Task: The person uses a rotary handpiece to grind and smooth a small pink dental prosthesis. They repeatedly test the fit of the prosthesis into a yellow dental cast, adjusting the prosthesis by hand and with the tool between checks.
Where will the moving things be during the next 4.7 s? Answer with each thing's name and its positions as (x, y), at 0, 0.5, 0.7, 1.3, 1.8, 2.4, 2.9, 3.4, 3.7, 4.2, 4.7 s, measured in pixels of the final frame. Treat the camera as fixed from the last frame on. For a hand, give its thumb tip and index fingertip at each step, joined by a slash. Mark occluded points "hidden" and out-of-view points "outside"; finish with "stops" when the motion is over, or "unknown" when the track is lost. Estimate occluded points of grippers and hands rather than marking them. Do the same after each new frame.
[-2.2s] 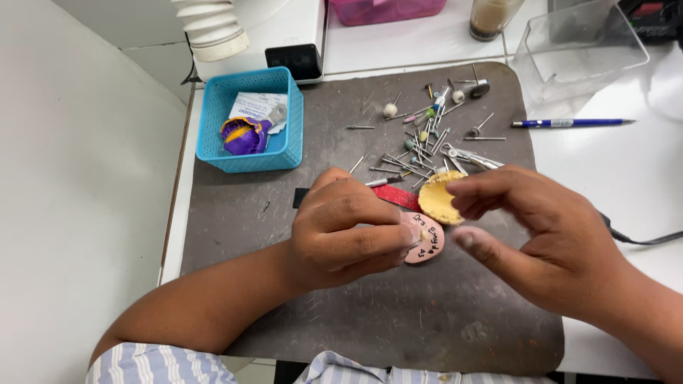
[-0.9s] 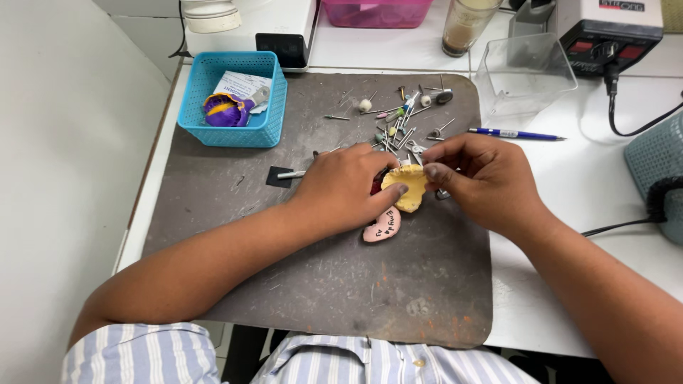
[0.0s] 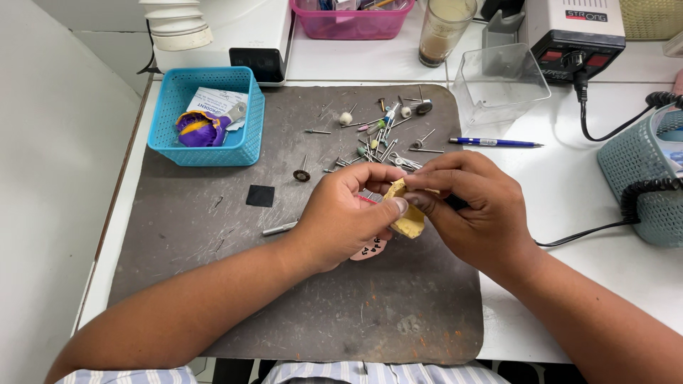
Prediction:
yellow dental cast: (406, 211) (411, 207) (414, 217) (415, 239) (415, 241) (413, 242) (414, 235) (413, 239) (418, 241) (415, 218) (411, 211)
small pink dental prosthesis: (419, 187) (418, 209) (418, 219) (422, 244) (428, 242) (422, 231) (420, 239) (419, 247) (421, 229) (425, 204) (414, 182)
left hand: (403, 202)/(408, 182) (410, 214)/(415, 179) (417, 239)/(420, 195) (417, 261)/(422, 224) (420, 263)/(413, 225) (411, 247)/(415, 221) (409, 242)/(410, 221) (409, 261)/(418, 225) (409, 263)/(415, 231) (406, 238)/(413, 189) (396, 241)/(402, 184)
right hand: (413, 195)/(412, 180) (413, 209)/(421, 182) (417, 224)/(436, 202) (415, 246)/(451, 228) (420, 254)/(445, 224) (417, 249)/(436, 220) (414, 241)/(434, 213) (414, 250)/(445, 230) (410, 253)/(445, 234) (417, 216)/(439, 188) (450, 194)/(432, 187)

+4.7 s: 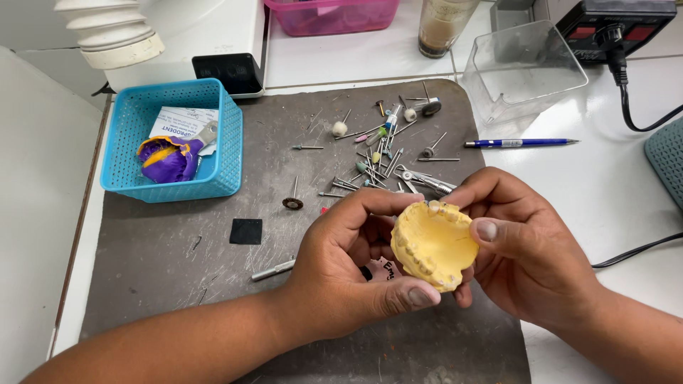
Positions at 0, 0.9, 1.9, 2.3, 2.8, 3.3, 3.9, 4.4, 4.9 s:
yellow dental cast: (434, 244) (443, 240) outside outside outside outside outside outside outside
small pink dental prosthesis: (435, 206) (432, 205) (458, 317) (473, 380) outside outside outside outside outside
left hand: (424, 297)/(419, 208) (426, 293)/(418, 205) outside/(420, 368) outside/(439, 363) outside/(433, 380) outside outside/(438, 366) outside/(438, 370) outside/(439, 377)
right hand: (485, 218)/(457, 208) (483, 204)/(456, 199) outside outside outside outside outside outside outside

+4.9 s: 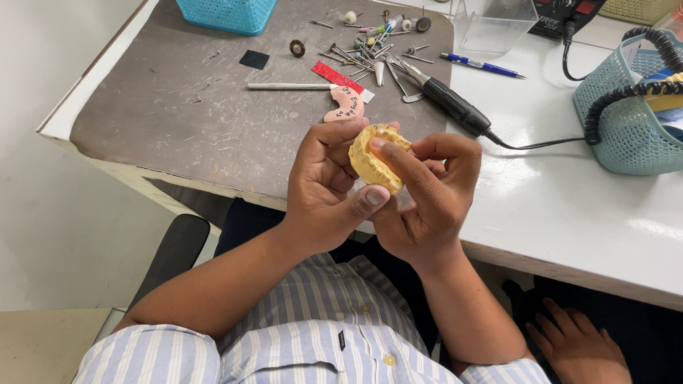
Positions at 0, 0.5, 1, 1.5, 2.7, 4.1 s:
yellow dental cast: (378, 158) (375, 156) (372, 163) (377, 180) (376, 175) (391, 145)
small pink dental prosthesis: (381, 130) (378, 129) (369, 136) (374, 153) (370, 148) (378, 119)
left hand: (378, 194)/(361, 130) (374, 189)/(361, 129) (369, 206)/(357, 122) (380, 219)/(367, 147) (382, 214)/(365, 144) (404, 187)/(375, 116)
right hand: (375, 177)/(381, 142) (373, 177)/(383, 144) (367, 184)/(382, 163) (362, 197)/(384, 162) (360, 192)/(379, 159) (419, 184)/(428, 116)

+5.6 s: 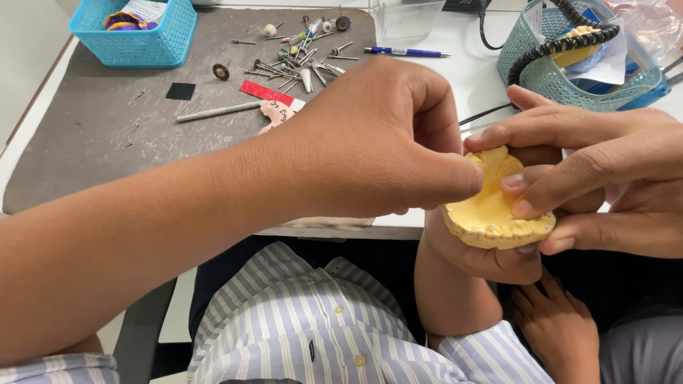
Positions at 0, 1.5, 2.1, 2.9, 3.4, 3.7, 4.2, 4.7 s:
yellow dental cast: (494, 203) (522, 218) (518, 218) (513, 218) (514, 221) (517, 218) (513, 214) (504, 223)
left hand: (464, 181)/(434, 168) (471, 173)/(460, 171) (316, 202)/(318, 188) (321, 202)/(320, 190) (334, 204)/(338, 174) (408, 258)/(423, 186) (449, 234)/(475, 190) (442, 249)/(468, 218)
right hand: (520, 244)/(524, 186) (520, 190)/(495, 182) (510, 184)/(490, 178) (515, 178)/(484, 171) (516, 184)/(487, 184) (512, 185)/(481, 176) (560, 257)/(554, 184) (537, 274)/(531, 200)

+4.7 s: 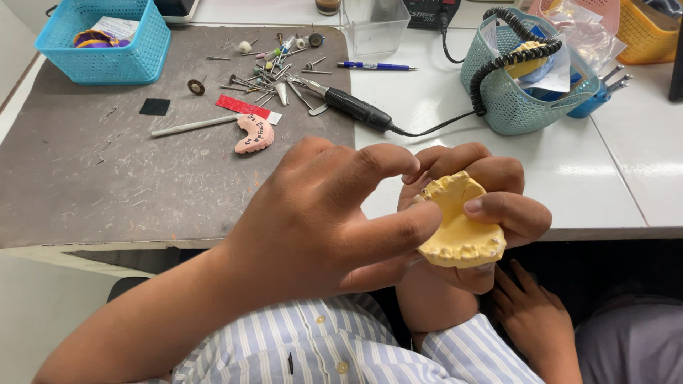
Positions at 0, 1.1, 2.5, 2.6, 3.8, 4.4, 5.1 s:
yellow dental cast: (461, 222) (361, 220) (293, 184) (285, 160) (241, 82) (258, 132) (258, 130)
small pink dental prosthesis: hidden (359, 186) (299, 164) (287, 136) (239, 67) (266, 112) (271, 111)
left hand: (408, 248)/(426, 218) (325, 228)/(353, 170) (284, 180)/(308, 153) (258, 156)/(294, 129) (217, 92)/(241, 73) (208, 89)/(262, 110) (204, 84)/(265, 105)
right hand: (491, 266)/(484, 201) (333, 264)/(365, 243) (265, 211)/(283, 212) (269, 190)/(277, 178) (287, 136)/(282, 74) (297, 148)/(300, 121) (297, 149)/(299, 121)

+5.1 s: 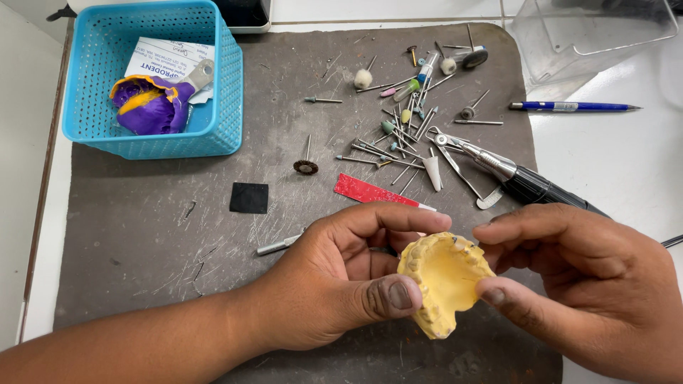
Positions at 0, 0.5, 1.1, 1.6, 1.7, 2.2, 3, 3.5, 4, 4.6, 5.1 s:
yellow dental cast: (445, 282) (432, 274) (431, 269) (431, 267) (432, 266) (430, 265) (432, 273) (434, 291) (435, 325) (415, 285) (409, 275)
small pink dental prosthesis: (462, 244) (443, 243) (467, 253) (468, 252) (469, 250) (466, 250) (461, 275) (457, 294) hidden hidden hidden
left hand: (407, 283)/(444, 224) (374, 246)/(432, 250) (376, 213)/(453, 240) (376, 216)/(454, 229) (376, 217)/(455, 228) (384, 228)/(451, 219) (412, 316)/(443, 222) (423, 347)/(446, 245) (418, 333)/(468, 320) (409, 304)/(431, 283) (408, 303)/(432, 279)
right hand: (492, 293)/(484, 233) (487, 294)/(467, 251) (493, 314)/(487, 260) (495, 312)/(487, 260) (494, 309)/(487, 257) (490, 305)/(482, 253) (474, 300)/(487, 258) (467, 307)/(491, 282) (486, 324)/(456, 295) (486, 347)/(437, 277) (491, 356)/(430, 268)

